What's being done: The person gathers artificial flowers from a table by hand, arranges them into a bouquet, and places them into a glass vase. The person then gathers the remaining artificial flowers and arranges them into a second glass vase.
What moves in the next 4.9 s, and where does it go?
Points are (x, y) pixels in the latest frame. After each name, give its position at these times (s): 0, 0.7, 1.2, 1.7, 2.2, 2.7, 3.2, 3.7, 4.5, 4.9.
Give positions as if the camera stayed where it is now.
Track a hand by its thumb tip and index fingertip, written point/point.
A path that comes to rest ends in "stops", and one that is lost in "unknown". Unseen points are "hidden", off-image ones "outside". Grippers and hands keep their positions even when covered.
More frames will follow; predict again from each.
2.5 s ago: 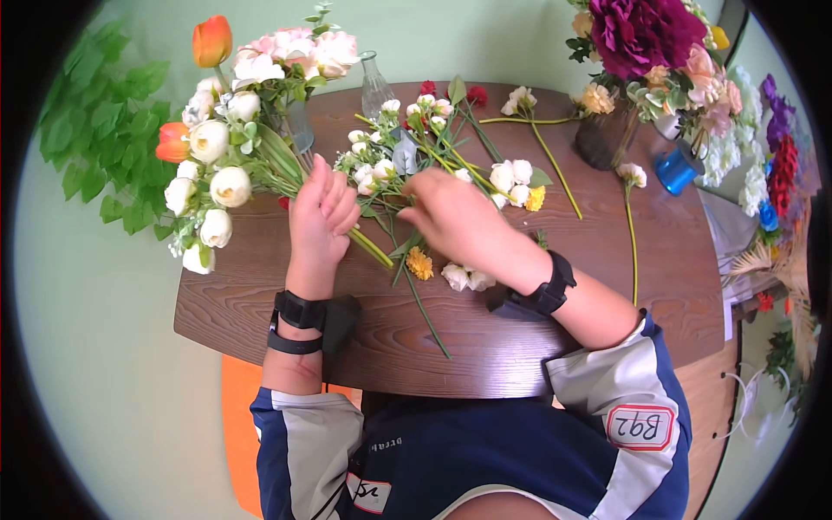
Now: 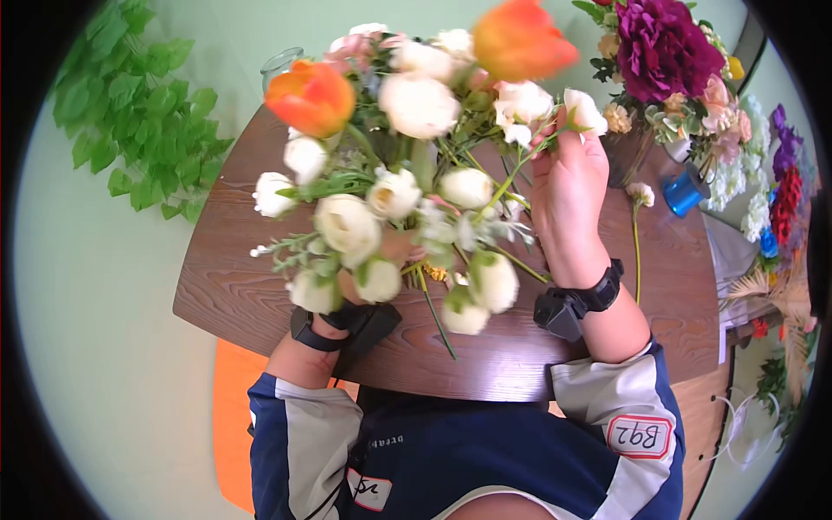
mixed bouquet with orange tulips: (397, 169) (380, 154) (397, 171) (413, 176) (400, 180) (398, 182) (383, 178) (367, 173) (321, 159) (322, 141)
pale pink peony stem: (539, 127) (520, 89) (715, 197) (674, 130) (673, 207) (571, 169) (478, 203) (481, 219) (354, 181) (369, 114)
pale pink peony stem: (547, 124) (547, 124) hidden hidden hidden hidden hidden hidden (542, 123) (506, 64)
left hand: (418, 244)/(418, 220) (417, 224)/(410, 220) (412, 222)/(398, 189) (403, 232)/(393, 205) (385, 229)/(376, 201) (375, 221)/(365, 194) (369, 216)/(359, 188) (377, 213)/(367, 184) (349, 210)/(335, 181) (338, 208)/(322, 181)
right hand: (559, 116)/(550, 109) (441, 194)/(435, 187) (649, 146)/(626, 124) (522, 160)/(514, 166) (469, 215)/(467, 204) (457, 221)/(450, 182) (451, 224)/(439, 190) (444, 226)/(440, 189) (558, 167)/(569, 160) (541, 140)/(543, 140)

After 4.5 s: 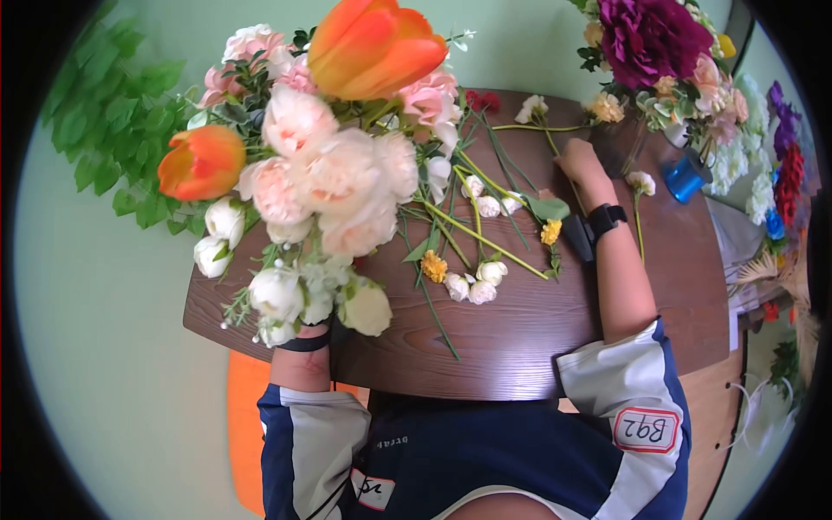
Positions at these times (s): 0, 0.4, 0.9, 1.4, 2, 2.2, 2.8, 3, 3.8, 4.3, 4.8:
mixed bouquet with orange tulips: (318, 169) (318, 151) (359, 145) (399, 158) (404, 160) (399, 153) (418, 152) (411, 159) (415, 160) (398, 154) (353, 158)
pale pink peony stem: (351, 188) (362, 121) hidden hidden hidden hidden hidden hidden hidden hidden hidden
pale pink peony stem: (537, 117) (492, 61) (768, 143) (676, 128) (645, 144) (641, 146) (606, 141) (592, 130) (526, 165) (447, 155) (340, 119)
left hand: (348, 217)/(334, 189) (338, 216)/(320, 190) (346, 208)/(337, 195) (393, 206)/(376, 194) (407, 212)/(387, 177) (403, 217)/(385, 180) (410, 217)/(405, 195) (418, 224)/(412, 202) (419, 218)/(410, 195) (403, 216)/(391, 183) (372, 127)/(383, 121)
right hand: (555, 161)/(566, 153) (532, 136)/(534, 135) (699, 136)/(688, 115) (503, 164)/(515, 149) (480, 170)/(494, 169) (477, 173)/(495, 174) (468, 185)/(476, 166) (476, 169)/(486, 137) (489, 195)/(495, 143) (477, 191)/(470, 174) (601, 94)/(590, 79)

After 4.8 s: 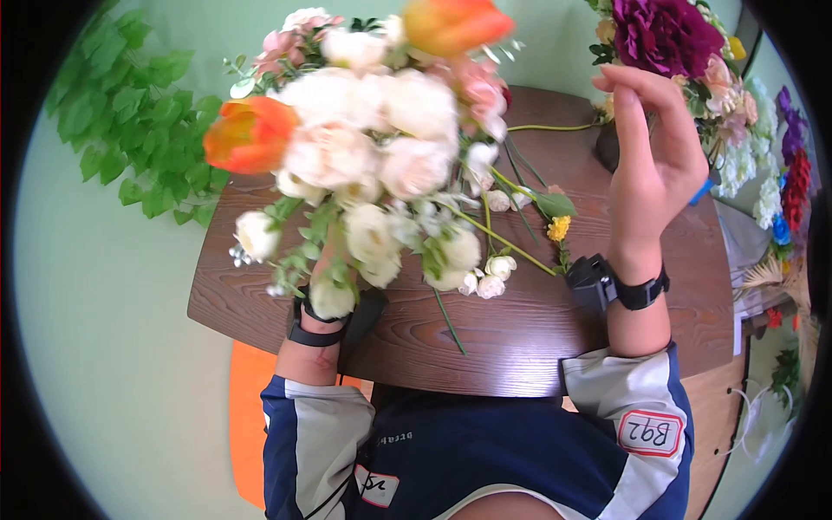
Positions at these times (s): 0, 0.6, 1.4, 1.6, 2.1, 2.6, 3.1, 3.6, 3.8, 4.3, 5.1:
mixed bouquet with orange tulips: (364, 149) (273, 148) (253, 141) (241, 143) (237, 140) (235, 137) (240, 134) (240, 138) (250, 140) (280, 125) (334, 107)
cream and pink peony stem: (485, 273) (485, 273) (485, 273) (485, 273) (485, 273) (485, 273) (519, 244) (432, 179) (438, 191) (544, 1) (392, 101)
white rosebud stem: hidden (405, 172) (405, 172) (405, 172) (514, 110) (563, 139) stops
left hand: (383, 118)/(395, 113) (349, 164)/(348, 178) (320, 152)/(322, 170) (313, 150)/(316, 169) (308, 147)/(306, 177) (305, 149)/(307, 174) (310, 150)/(309, 176) (311, 151)/(312, 172) (316, 151)/(315, 173) (328, 165)/(321, 160) (356, 189)/(364, 193)
right hand: (617, 90)/(607, 74) (564, 138)/(586, 115) (493, 169)/(489, 155) (455, 224)/(451, 180) (560, 125)/(551, 113) (486, 206)/(470, 160) (526, 113)/(515, 97) (533, 150)/(525, 144) (518, 175)/(506, 173) (531, 99)/(541, 109) (323, 212)/(360, 222)

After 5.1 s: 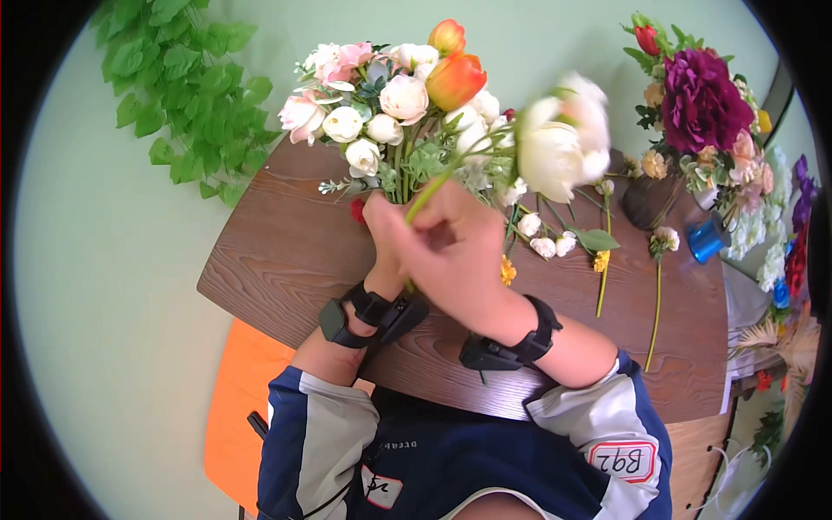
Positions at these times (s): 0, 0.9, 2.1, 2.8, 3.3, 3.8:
cream and pink peony stem: (526, 143) (676, 201) (637, 187) (502, 179) (473, 174) (446, 182)
left hand: (403, 200)/(409, 205) (432, 196)/(425, 196) (439, 193)/(431, 189) (437, 188)/(427, 185) (432, 191)/(424, 184) (432, 192)/(416, 179)
right hand: (390, 215)/(425, 232) (500, 140)/(530, 161) (451, 166)/(479, 170) (414, 185)/(431, 172) (442, 180)/(458, 152) (439, 186)/(456, 144)

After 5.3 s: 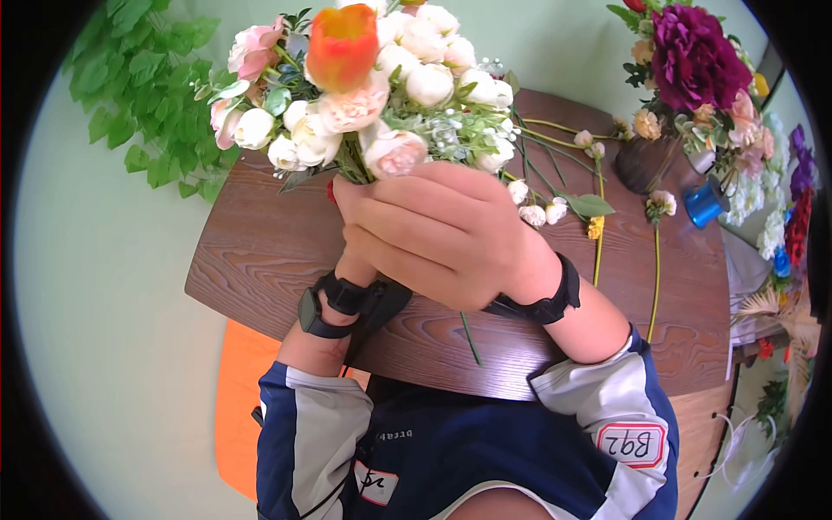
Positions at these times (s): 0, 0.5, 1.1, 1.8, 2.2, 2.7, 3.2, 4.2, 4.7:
mixed bouquet with orange tulips: (364, 97) (352, 97) (363, 112) (353, 94) (355, 88) (367, 94) (373, 113) (389, 106) (399, 115)
cream and pink peony stem: (358, 130) (314, 131) (339, 170) (350, 132) (363, 138) (364, 152) (367, 193) (357, 152) (360, 174)
pale pink peony stem: (659, 213) (659, 213) (662, 214) (627, 124) (793, 162) (708, 105) (699, 73) (528, 104) (542, 71)
left hand: (381, 153)/(384, 137) (394, 158)/(387, 151) (386, 178)/(358, 155) (387, 157)/(371, 145) (389, 150)/(374, 138) (412, 172)/(384, 152) (371, 169)/(383, 153) (442, 184)/(441, 184) (409, 174)/(419, 162)
right hand: (395, 249)/(383, 231) (388, 282)/(398, 268) (674, 231)/(678, 226) (618, 202)/(632, 204) (686, 131)/(675, 121) (599, 84)/(591, 82) (589, 74)/(579, 71) (462, 140)/(471, 108) (498, 107)/(554, 38)

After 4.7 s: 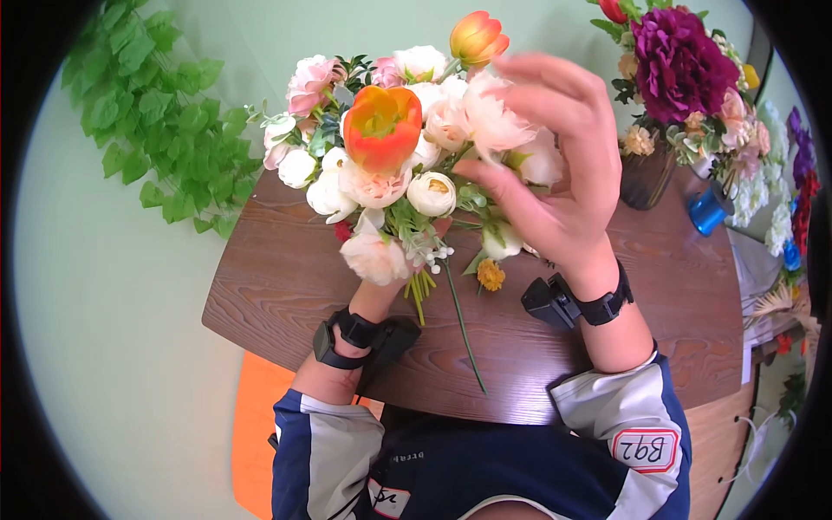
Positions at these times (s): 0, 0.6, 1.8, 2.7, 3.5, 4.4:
mixed bouquet with orange tulips: (397, 156) (367, 164) (335, 186) (353, 200) (272, 154) (261, 156)
cream and pink peony stem: (364, 214) (336, 234) hidden hidden hidden hidden
pale pink peony stem: (494, 130) (435, 182) (411, 249) (402, 282) hidden hidden
small white and blush peony stem: (530, 230) (530, 230) (530, 230) (530, 230) (527, 232) (613, 184)
left hand: (409, 213)/(420, 199) (404, 214)/(404, 192) (333, 216)/(339, 206) (321, 177)/(329, 175) (339, 179)/(334, 199) (327, 175)/(327, 193)
right hand: (472, 157)/(512, 87) (400, 246)/(459, 185) (453, 178)/(452, 98) (520, 168)/(508, 65) (537, 226)/(541, 202) (599, 161)/(604, 153)

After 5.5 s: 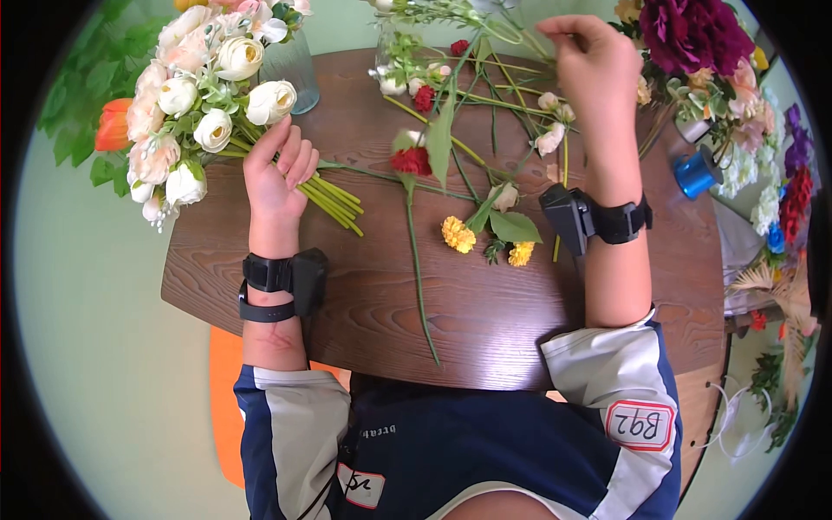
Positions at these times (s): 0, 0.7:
leafy sprig with white buds and blue flower: (435, 29) (447, 121)
red carnation stem: (412, 160) (480, 187)

